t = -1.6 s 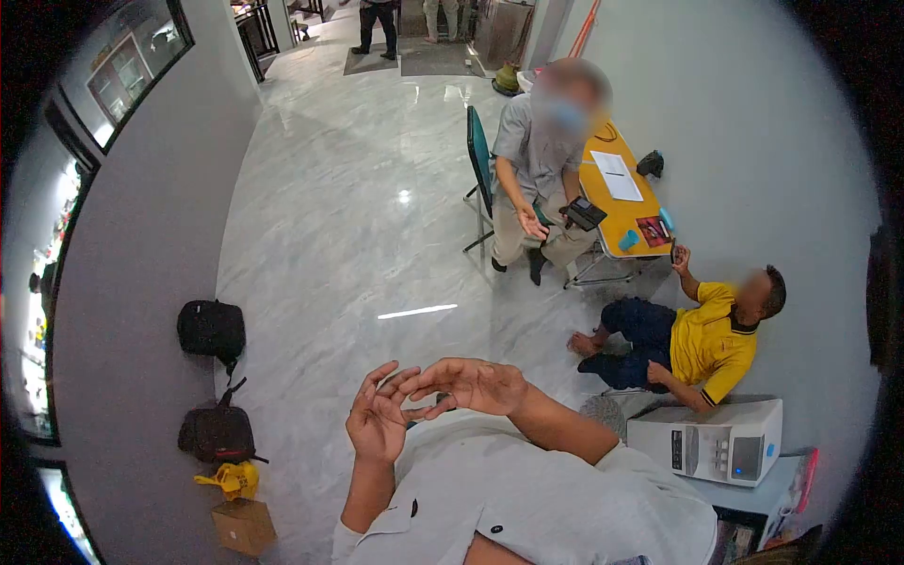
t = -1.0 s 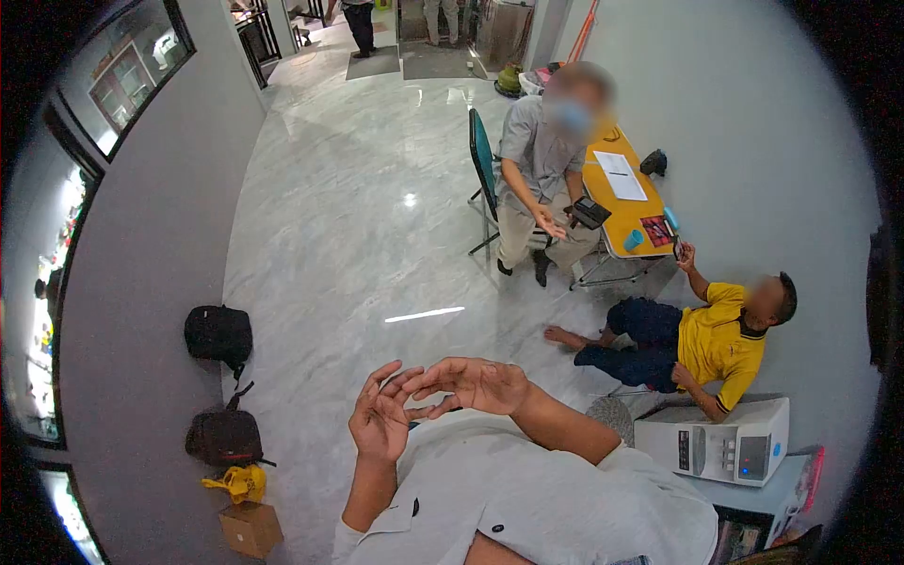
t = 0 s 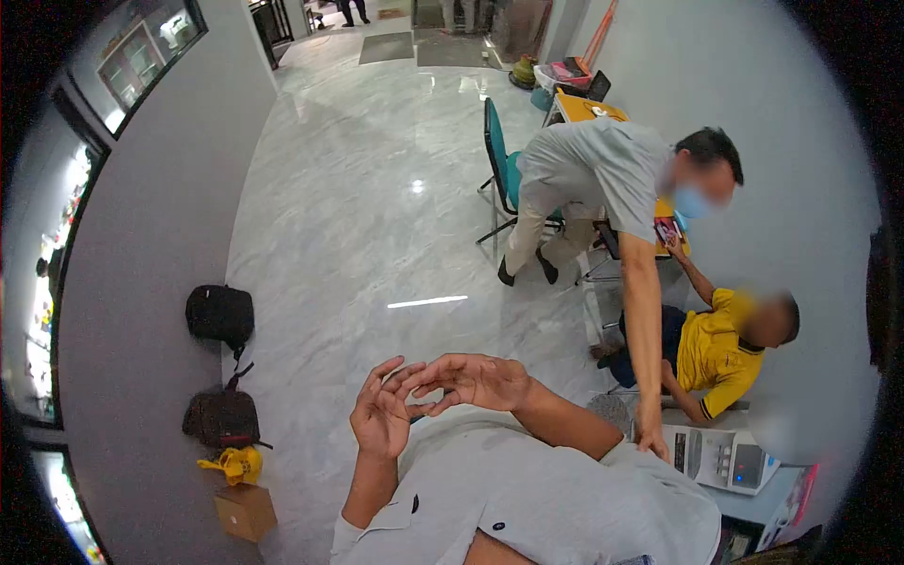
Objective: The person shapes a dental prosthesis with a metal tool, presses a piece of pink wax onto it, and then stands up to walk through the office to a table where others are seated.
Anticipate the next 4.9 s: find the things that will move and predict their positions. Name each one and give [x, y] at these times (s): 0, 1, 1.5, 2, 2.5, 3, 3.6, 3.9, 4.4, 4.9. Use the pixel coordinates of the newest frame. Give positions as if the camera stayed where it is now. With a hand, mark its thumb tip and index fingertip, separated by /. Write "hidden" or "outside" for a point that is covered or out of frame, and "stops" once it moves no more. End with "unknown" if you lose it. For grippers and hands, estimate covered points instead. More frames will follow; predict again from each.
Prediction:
small thin pale band: [394, 381] hidden hidden [281, 385] [284, 404] [282, 408] [278, 405] [277, 405] [280, 418] [282, 420]
left hand: [371, 378]/[397, 355] [293, 404]/[311, 373] [276, 382]/[297, 354] [270, 393]/[290, 362] [273, 412]/[291, 379] [271, 418]/[287, 388] [268, 417]/[283, 384] [267, 419]/[280, 387] [269, 434]/[282, 399] [272, 437]/[281, 404]
right hand: [493, 359]/[423, 374] [362, 339]/[326, 384] [352, 318]/[310, 352] [337, 329]/[299, 362] [331, 347]/[296, 381] [324, 354]/[292, 390] [319, 350]/[285, 388] [316, 350]/[284, 388] [310, 361]/[285, 399] [312, 361]/[289, 400]

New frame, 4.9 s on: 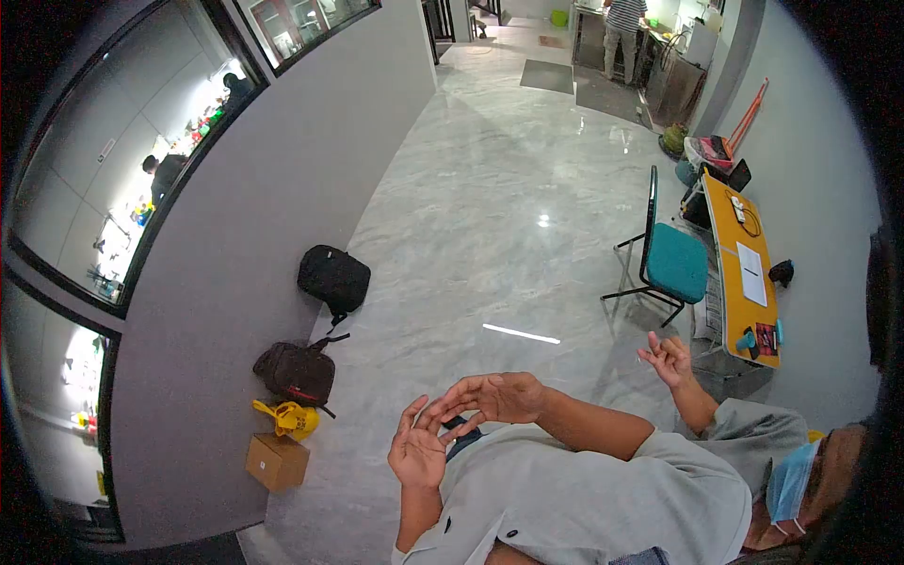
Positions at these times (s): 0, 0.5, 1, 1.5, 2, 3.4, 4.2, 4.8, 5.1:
small thin pale band: [425, 412] [418, 413] [414, 415] [413, 408] [411, 401] [379, 340] [380, 354] [350, 362] [369, 355]
left hand: [400, 423]/[420, 395] [394, 424]/[413, 396] [391, 424]/[409, 398] [389, 418]/[408, 392] [388, 411]/[408, 386] [361, 344]/[387, 329] [342, 350]/[367, 338] [335, 368]/[359, 351] [348, 357]/[374, 342]
right hand: [492, 371]/[446, 398] [481, 372]/[439, 399] [476, 371]/[435, 398] [472, 366]/[432, 393] [470, 361]/[431, 387] [439, 318]/[400, 328] [396, 348]/[386, 344] [380, 339]/[362, 350] [396, 344]/[378, 348]

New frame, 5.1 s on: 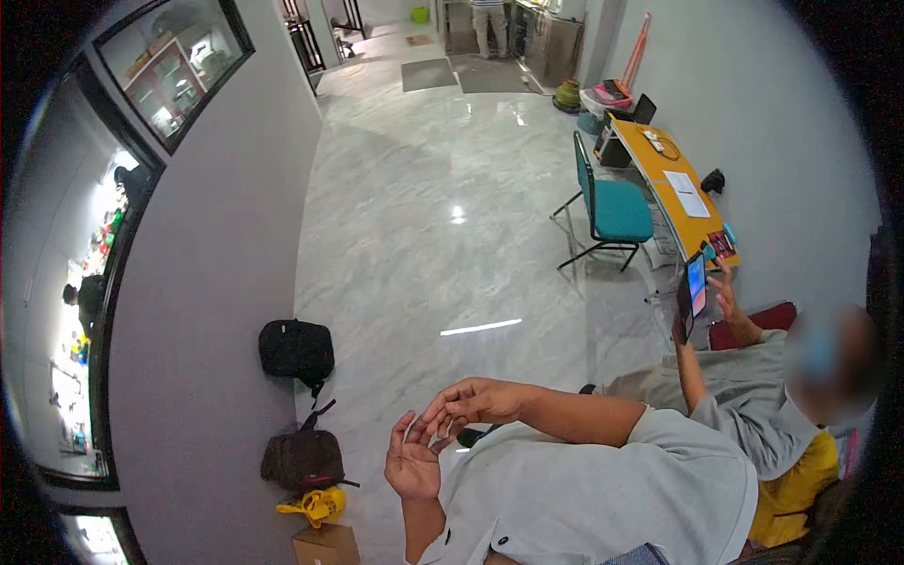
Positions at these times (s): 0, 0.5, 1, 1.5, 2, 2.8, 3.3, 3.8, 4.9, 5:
small thin pale band: [415, 428] [416, 425] [404, 431] [417, 416] [413, 424] [416, 372] [417, 383] hidden [481, 362] [482, 361]
left hand: [389, 438]/[406, 410] [393, 432]/[411, 407] [387, 439]/[402, 413] [396, 428]/[409, 401] [390, 436]/[405, 410] [356, 461]/[364, 434] [361, 444]/[367, 418] [381, 418]/[389, 395] [423, 378]/[424, 361] [425, 374]/[426, 357]
right hand: [448, 406]/[425, 417] [452, 403]/[429, 414] [439, 407]/[421, 421] [450, 393]/[431, 408] [445, 401]/[425, 415] [414, 349]/[395, 364] [410, 359]/[395, 378] [459, 391]/[461, 389] [476, 381]/[478, 381] [478, 379]/[475, 381]

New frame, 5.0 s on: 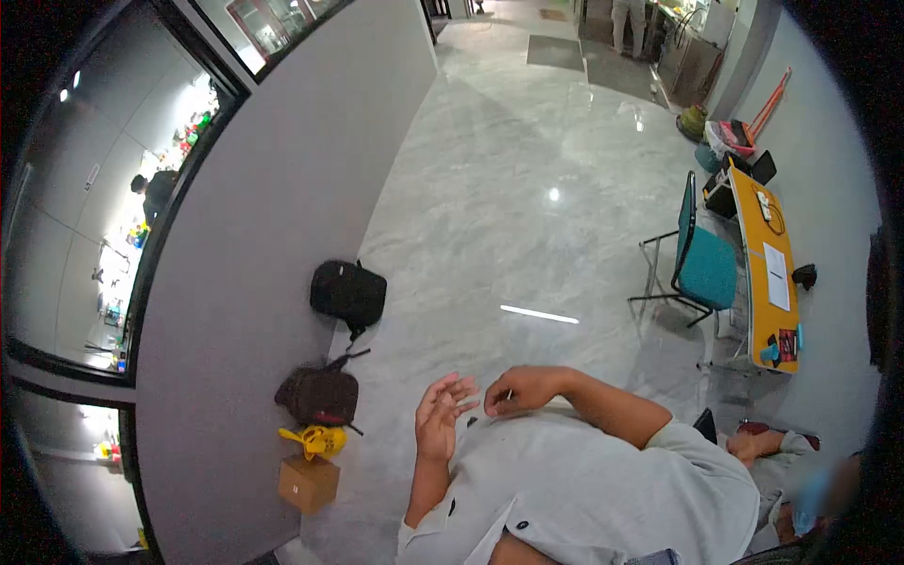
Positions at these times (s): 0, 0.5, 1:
left hand: [445, 391]/[454, 372] [469, 412]/[472, 410] [457, 441]/[457, 441]
right hand: [493, 412]/[492, 410] [544, 399]/[548, 393] [533, 397]/[538, 393]

